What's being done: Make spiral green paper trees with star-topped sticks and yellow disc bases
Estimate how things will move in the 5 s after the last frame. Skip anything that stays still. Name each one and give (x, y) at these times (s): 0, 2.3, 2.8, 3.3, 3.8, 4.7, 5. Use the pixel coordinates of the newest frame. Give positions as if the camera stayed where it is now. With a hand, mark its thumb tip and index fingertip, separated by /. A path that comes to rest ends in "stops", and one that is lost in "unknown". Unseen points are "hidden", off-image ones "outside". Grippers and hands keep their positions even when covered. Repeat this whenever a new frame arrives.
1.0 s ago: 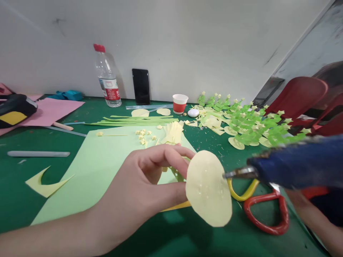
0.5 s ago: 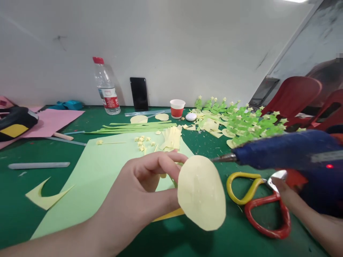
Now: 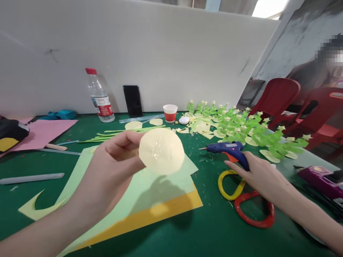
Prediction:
green spiral paper tree with yellow base: (160, 151) (166, 223) (163, 224) (164, 224) (182, 207) (170, 214) (175, 219)
yellow paper disc: hidden hidden (183, 200) (181, 198) (187, 165) (181, 184) (182, 193)
left hand: (159, 153)/(149, 151) (185, 209)/(173, 223) (186, 205)/(169, 222) (186, 203)/(176, 219) (186, 188)/(182, 155) (176, 186)/(185, 184) (182, 193)/(195, 183)

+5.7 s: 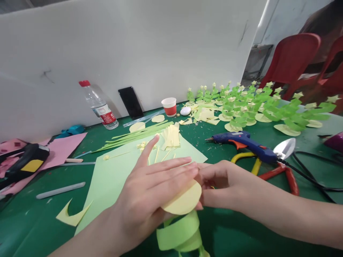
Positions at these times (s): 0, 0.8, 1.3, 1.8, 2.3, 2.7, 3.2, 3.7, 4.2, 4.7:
green spiral paper tree with yellow base: (181, 228) (184, 232) (199, 230) (204, 230) (202, 234) (204, 235) (203, 215) (207, 216) (214, 201) (207, 180)
yellow paper disc: (183, 198) (180, 194) (186, 198) (188, 190) (186, 203) (193, 196) (185, 172) (184, 166) (184, 164) hidden
left hand: (196, 204)/(204, 180) (198, 205)/(205, 182) (189, 193)/(213, 185) (186, 192)/(208, 182) (202, 202)/(208, 201) (193, 204)/(219, 191) (178, 177)/(204, 171) (181, 170)/(205, 174) (184, 173)/(206, 172) (179, 162)/(184, 187)
right hand: (187, 205)/(192, 211) (183, 198)/(181, 204) (189, 210)/(184, 209) (191, 210)/(188, 212) (189, 218)/(180, 218) (191, 221)/(181, 218) (194, 192)/(188, 192) (185, 183)/(187, 185) (184, 175)/(185, 184) (184, 186)/(201, 191)

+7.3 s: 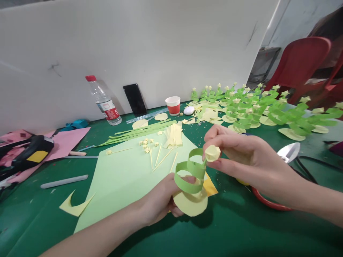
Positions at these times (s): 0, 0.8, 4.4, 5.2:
star-topped yellow stick: (120, 150) (120, 150) (120, 150) (87, 141)
right hand: (202, 158)/(211, 169) (202, 161)/(208, 168) (138, 123)/(140, 119) (122, 148)/(126, 143)

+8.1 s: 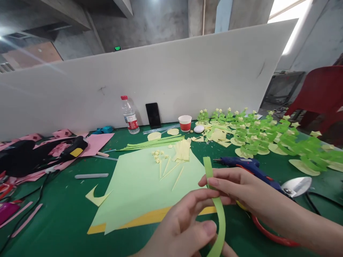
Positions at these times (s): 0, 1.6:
green paper strip: (219, 211) (272, 180)
left hand: (218, 219)/(226, 199) (154, 156)/(156, 164)
right hand: (203, 182)/(203, 193) (237, 147)/(236, 162)

